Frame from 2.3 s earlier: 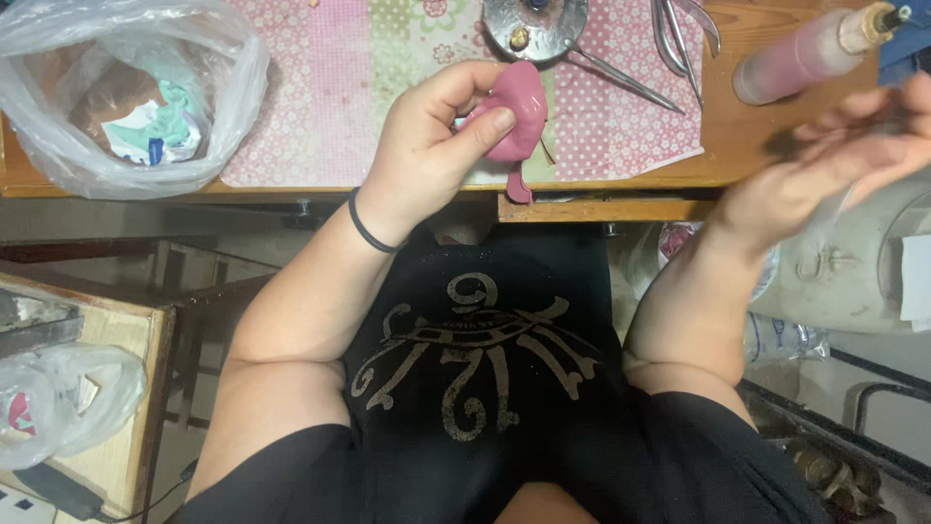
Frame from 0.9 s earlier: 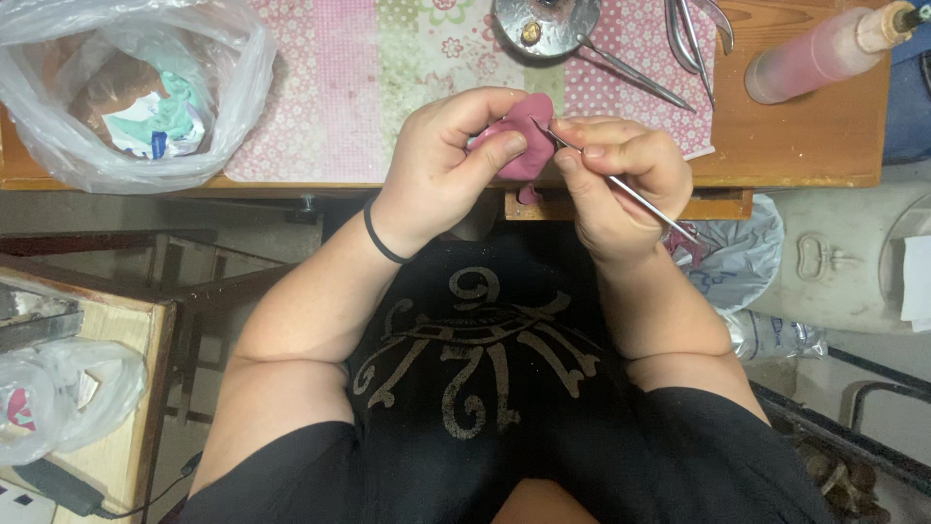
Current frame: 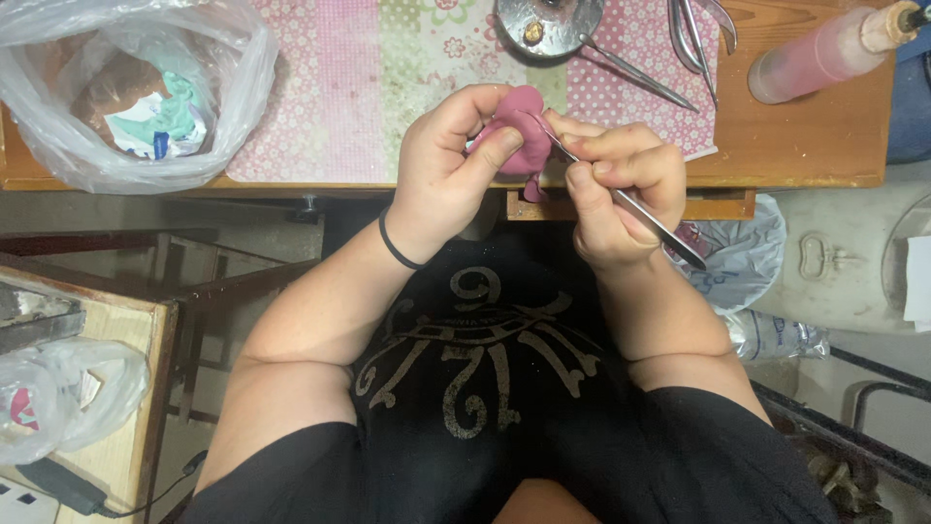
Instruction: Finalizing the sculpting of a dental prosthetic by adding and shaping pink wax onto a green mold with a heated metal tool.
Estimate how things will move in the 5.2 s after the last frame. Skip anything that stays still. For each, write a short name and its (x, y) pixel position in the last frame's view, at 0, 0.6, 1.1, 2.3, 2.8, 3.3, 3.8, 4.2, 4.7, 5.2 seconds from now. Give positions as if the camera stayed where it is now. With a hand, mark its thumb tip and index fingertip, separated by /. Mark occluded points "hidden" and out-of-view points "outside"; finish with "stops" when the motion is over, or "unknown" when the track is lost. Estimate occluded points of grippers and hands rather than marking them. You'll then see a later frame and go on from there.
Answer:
green dental mold with pink wax: (521, 131) (518, 139) (511, 157) (533, 137) (549, 124) (543, 75) (536, 74) (536, 72) (531, 98) (523, 138)
flat-handled metal scalpel: (626, 199) (625, 216) (646, 143) outside (835, 115) (649, 183) (631, 187) (632, 183) (741, 163) (883, 148)
torch bottle with pink liquid: (822, 55) (822, 55) (822, 55) hidden (808, 76) (609, 133) (583, 133) (591, 128) (727, 99) (819, 56)
pink wax strip: (534, 189) (533, 192) (560, 155) outside hidden hidden hidden hidden hidden hidden
left hand: (518, 130)/(526, 104) (518, 137)/(525, 111) (521, 155)/(515, 121) (543, 155)/(542, 121) (552, 131)/(568, 104) (529, 123)/(538, 53) (523, 118)/(527, 48) (521, 118)/(525, 45) (520, 121)/(527, 76) (526, 125)/(520, 134)
right hand: (579, 168)/(606, 176) (577, 184)/(602, 195) (577, 129)/(604, 131) outside (784, 62)/(869, 78) (571, 170)/(655, 158) (549, 166)/(635, 165) (559, 154)/(638, 164) (688, 114)/(765, 129) (867, 117)/(902, 98)

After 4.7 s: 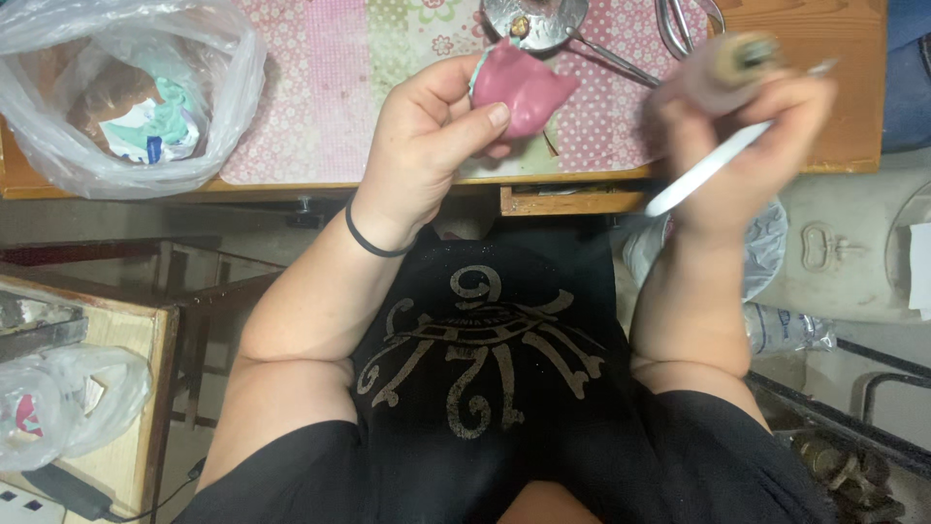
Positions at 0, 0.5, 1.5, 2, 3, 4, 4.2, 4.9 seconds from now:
green dental mold with pink wax: (518, 90) (511, 131) (492, 124) (500, 140) (498, 135) (515, 78) stops
flat-handled metal scalpel: (730, 148) (873, 129) (572, 181) (586, 189) (575, 181) (735, 156) (647, 172) (626, 183)
torch bottle with pink liquid: (713, 84) (803, 38) (803, 38) (803, 38) (803, 38) (702, 85) (593, 119) (567, 123)
left hand: (507, 113)/(514, 68) (513, 117)/(508, 127) (500, 124)/(497, 112) (506, 136)/(511, 114) (504, 122)/(511, 106) (509, 127)/(500, 51) (517, 124)/(497, 46) (514, 124)/(498, 56)
right hand: (675, 102)/(752, 113) (855, 98)/(890, 78) (524, 147)/(551, 156) (535, 154)/(566, 165) (537, 148)/(562, 160) (669, 113)/(748, 110) (568, 151)/(648, 137) (550, 158)/(628, 153)

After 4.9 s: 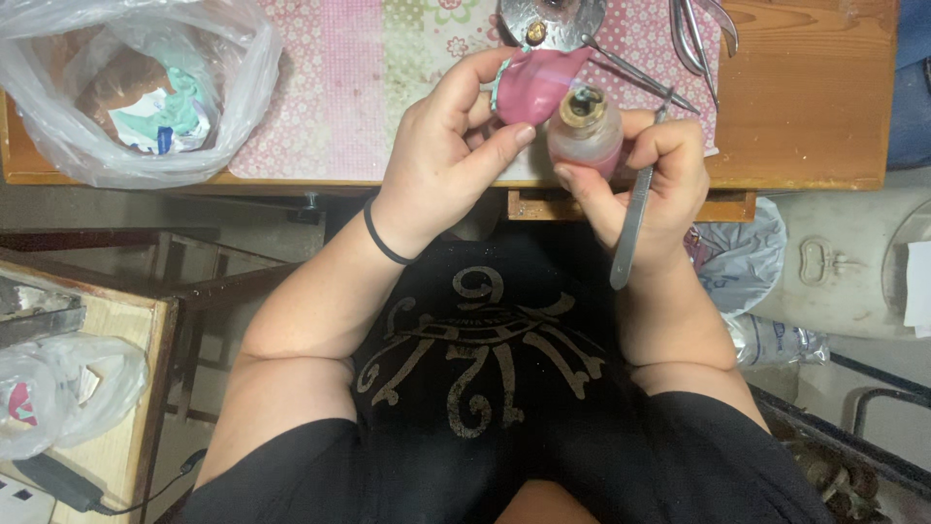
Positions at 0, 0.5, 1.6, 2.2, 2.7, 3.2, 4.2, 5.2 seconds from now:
green dental mold with pink wax: (535, 86) (550, 130) (523, 105) (520, 102) (518, 103) (519, 106) (507, 114) (509, 118)
flat-handled metal scalpel: (640, 194) (851, 131) (601, 161) (586, 159) (592, 158) (603, 151) (618, 151) (644, 154)
torch bottle with pink liquid: (585, 131) (834, 62) (825, 64) stops
left hand: (531, 130)/(518, 61) (531, 129)/(547, 109) (514, 107)/(515, 67) (514, 110)/(511, 65) (513, 109)/(508, 64) (514, 110)/(513, 71) (526, 120)/(513, 78) (537, 120)/(513, 85)
right hand: (565, 165)/(643, 164) (808, 71)/(875, 94) (552, 119)/(579, 137) (541, 115)/(563, 134) (546, 119)/(573, 139) (556, 125)/(586, 142) (562, 136)/(592, 143) (589, 139)/(623, 141)

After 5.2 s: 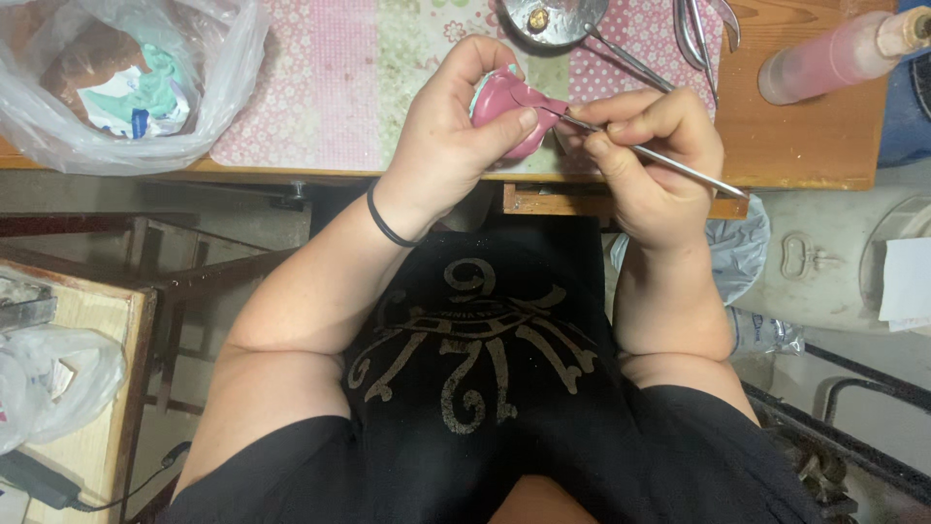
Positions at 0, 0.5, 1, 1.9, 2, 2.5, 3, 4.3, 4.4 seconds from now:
green dental mold with pink wax: (509, 112) (505, 116) (508, 117) (548, 160) (546, 159) (580, 161) (565, 170) (425, 131) (467, 123)
flat-handled metal scalpel: (647, 153) (636, 177) (652, 180) (805, 210) (866, 259) (828, 310) (661, 211) (593, 138) (675, 93)
pink wax strip: (553, 109) (547, 108) (545, 97) (758, 119) (852, 136) hidden hidden hidden hidden
left hand: (538, 115)/(514, 77) (526, 111)/(502, 76) (524, 106)/(498, 80) (565, 168)/(548, 133) (562, 169)/(552, 131) (587, 164)/(579, 117) (581, 169)/(575, 141) (416, 136)/(422, 96) (459, 120)/(474, 98)
right hand: (592, 136)/(626, 139) (590, 152)/(621, 160) (609, 151)/(638, 159) (803, 113)/(826, 156) (897, 159)/(884, 159) (885, 225)/(817, 188) (598, 177)/(601, 168) (615, 131)/(641, 93) (717, 91)/(714, 72)

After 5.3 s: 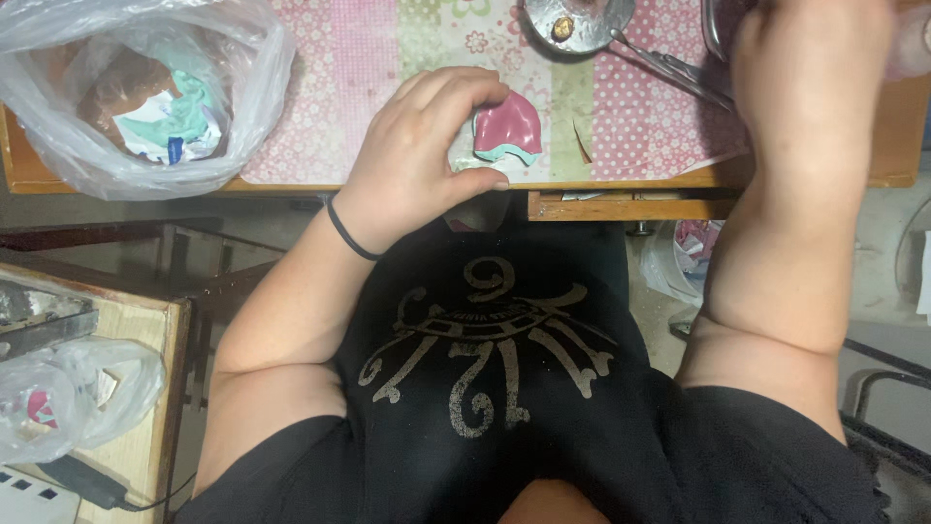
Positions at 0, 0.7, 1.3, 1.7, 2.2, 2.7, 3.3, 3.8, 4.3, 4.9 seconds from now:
thin metal wax carver: hidden (704, 51) (704, 45) (705, 43) (705, 44) (707, 46) (704, 45) (691, 55) (607, 189) (612, 180)
left hand: (507, 183)/(499, 101) (503, 157)/(509, 139) (521, 188)/(502, 142) (509, 158)/(496, 128) stops
right hand: (787, 14)/(784, 2) (675, 16)/(663, 5) (685, 15)/(666, 9) (702, 13)/(674, 8) (704, 13)/(675, 8) (703, 16)/(674, 11) (702, 14)/(672, 11) (686, 44)/(661, 1) (569, 169)/(569, 172) (579, 156)/(573, 163)

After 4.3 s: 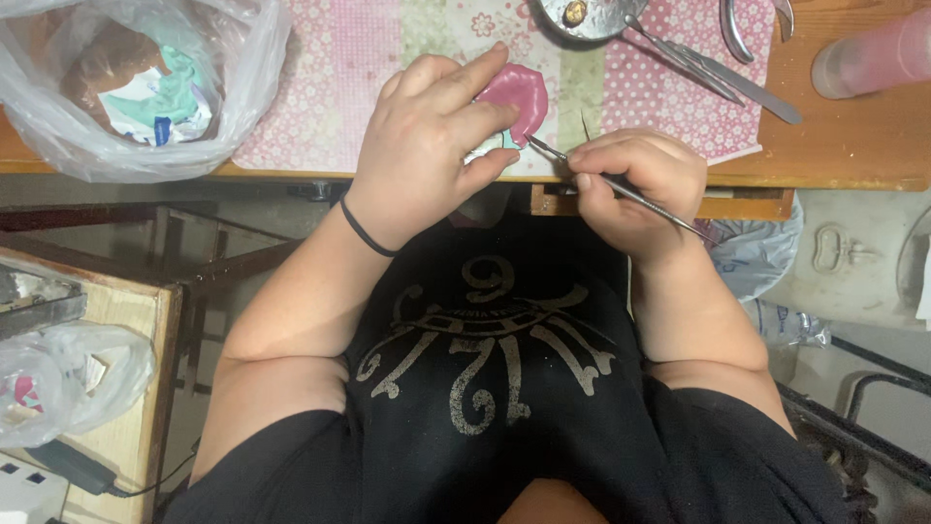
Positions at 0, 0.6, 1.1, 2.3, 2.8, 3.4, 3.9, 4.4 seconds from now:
green dental mold with pink wax: (511, 106) (511, 106) (511, 106) (520, 94) stops
thin metal wax carver: (618, 188) (624, 179) (627, 157) (709, 65) (701, 67) (693, 102) (621, 175) (637, 162)
left hand: (517, 152)/(508, 118) (515, 151)/(507, 119) (517, 150)/(506, 122) (513, 127)/(510, 107) (512, 125)/(522, 104) stops
right hand: (578, 165)/(577, 168) (590, 152)/(582, 158) (595, 135)/(592, 135) (681, 15)/(657, 1) (670, 25)/outside (654, 69)/(644, 23) (596, 155)/(579, 164) (610, 145)/(591, 145)

